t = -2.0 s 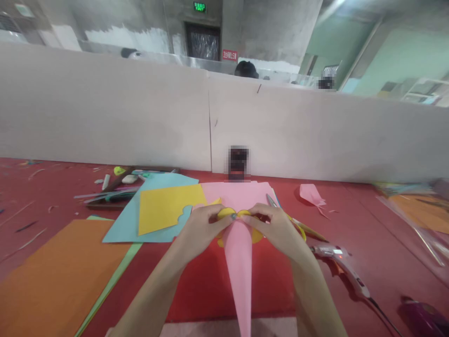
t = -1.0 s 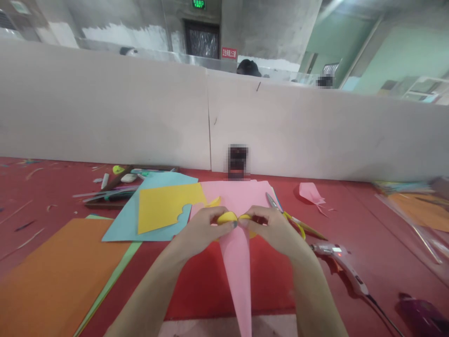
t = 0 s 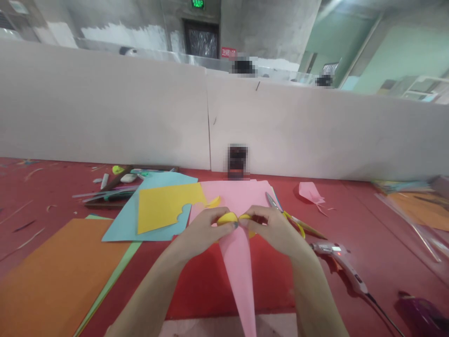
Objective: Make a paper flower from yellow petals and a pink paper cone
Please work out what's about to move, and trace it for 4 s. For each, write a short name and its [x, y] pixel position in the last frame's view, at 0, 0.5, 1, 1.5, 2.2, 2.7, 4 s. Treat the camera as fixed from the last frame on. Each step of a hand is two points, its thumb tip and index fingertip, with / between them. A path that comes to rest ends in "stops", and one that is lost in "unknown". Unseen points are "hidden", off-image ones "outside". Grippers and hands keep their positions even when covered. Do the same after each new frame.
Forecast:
pink paper cone with yellow petals: [237, 253] [236, 252] [236, 249] [236, 248] [245, 238] [243, 234] [237, 217]
left hand: [233, 225]/[228, 232] [233, 224]/[228, 232] [235, 219]/[226, 234] [233, 220]/[222, 231] [232, 209]/[229, 222] [233, 214]/[232, 218] [226, 213]/[222, 221]
right hand: [242, 219]/[244, 228] [241, 221]/[245, 229] [243, 220]/[245, 230] [243, 218]/[242, 221] [247, 209]/[260, 220] [245, 211]/[252, 221] [254, 219]/[248, 201]

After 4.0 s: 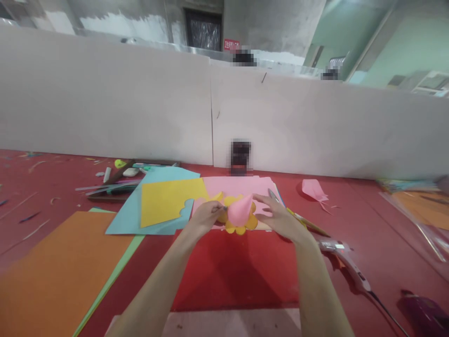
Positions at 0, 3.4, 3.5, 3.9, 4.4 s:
pink paper cone with yellow petals: [240, 213] [254, 208] [249, 201] [263, 192] [253, 211]
left hand: [228, 209]/[225, 216] [237, 202]/[234, 211] [232, 198]/[228, 207] [222, 195]/[223, 192] [243, 227]/[236, 211]

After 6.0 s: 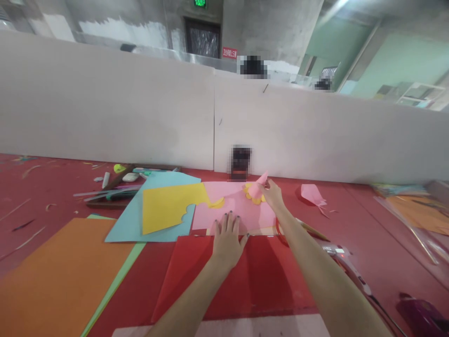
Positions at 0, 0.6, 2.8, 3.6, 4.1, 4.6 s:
cream paper sheet: [267, 231] [267, 231] [267, 231] [267, 231] [267, 231] [274, 221]
yellow-handled scissors: hidden [284, 217] [309, 215] stops
pink hot glue gun: [342, 256] [342, 256] [361, 250] [368, 256] stops
left hand: [245, 233]/[238, 218] [246, 233]/[238, 218] [245, 231]/[238, 218] [231, 224]/[247, 208] [243, 228]/[247, 223] [235, 219]/[243, 216]
right hand: [259, 185]/[260, 182] [273, 200]/[271, 195] [341, 247]/[339, 247] [277, 226]/[272, 221] [272, 226]/[266, 223] [267, 229]/[261, 223]

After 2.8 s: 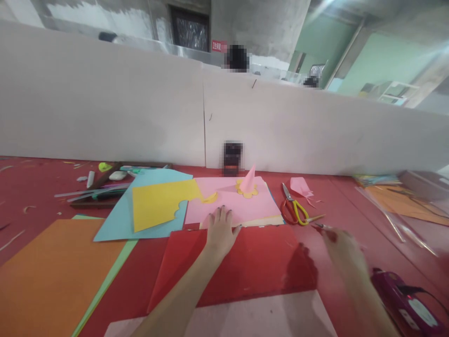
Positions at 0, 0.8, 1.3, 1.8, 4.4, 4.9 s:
cream paper sheet: [261, 222] [261, 222] [261, 222] [263, 212] [264, 219] [269, 217]
left hand: [238, 225]/[230, 212] [223, 219]/[239, 203] [235, 222]/[240, 217] [228, 213]/[235, 210] [232, 218]/[232, 220] [230, 219]/[232, 218]
right hand: [325, 234]/[324, 235] [268, 218]/[263, 214] [263, 219]/[257, 216] [258, 222]/[252, 217] [249, 218]/[243, 223] [248, 218]/[245, 223]

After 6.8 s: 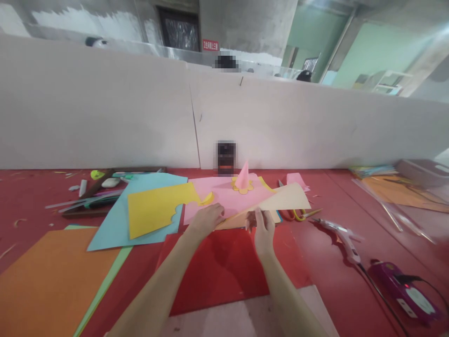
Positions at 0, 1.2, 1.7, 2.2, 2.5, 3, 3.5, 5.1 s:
cream paper sheet: [274, 201] [290, 203] [257, 225] [265, 218] [257, 215] [255, 214] [264, 213] [215, 235]
right hand: [257, 208]/[253, 216] [286, 217]/[281, 223] [275, 230]/[272, 239] [278, 228]/[275, 236] [269, 226]/[266, 235] [265, 222]/[262, 229] [282, 218]/[280, 220] [242, 256]/[214, 247]

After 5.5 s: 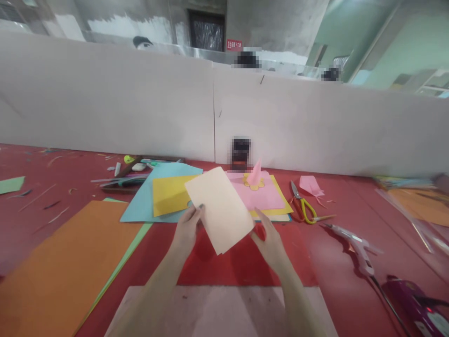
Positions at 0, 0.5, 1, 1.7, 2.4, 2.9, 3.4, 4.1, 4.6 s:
cream paper sheet: [220, 210] [230, 208] [243, 204] [247, 203] [248, 205] [248, 207] stops
left hand: [204, 207]/[206, 204] [209, 210]/[213, 206] [230, 222]/[231, 225] [232, 227]/[231, 231] stops
right hand: [253, 232]/[256, 209] [243, 231]/[240, 236] [245, 225]/[246, 234] [246, 226]/[249, 234] [247, 224]/[248, 231] [251, 223]/[250, 230] [250, 224]/[249, 229] [247, 228]/[248, 230] [247, 227]/[247, 231]

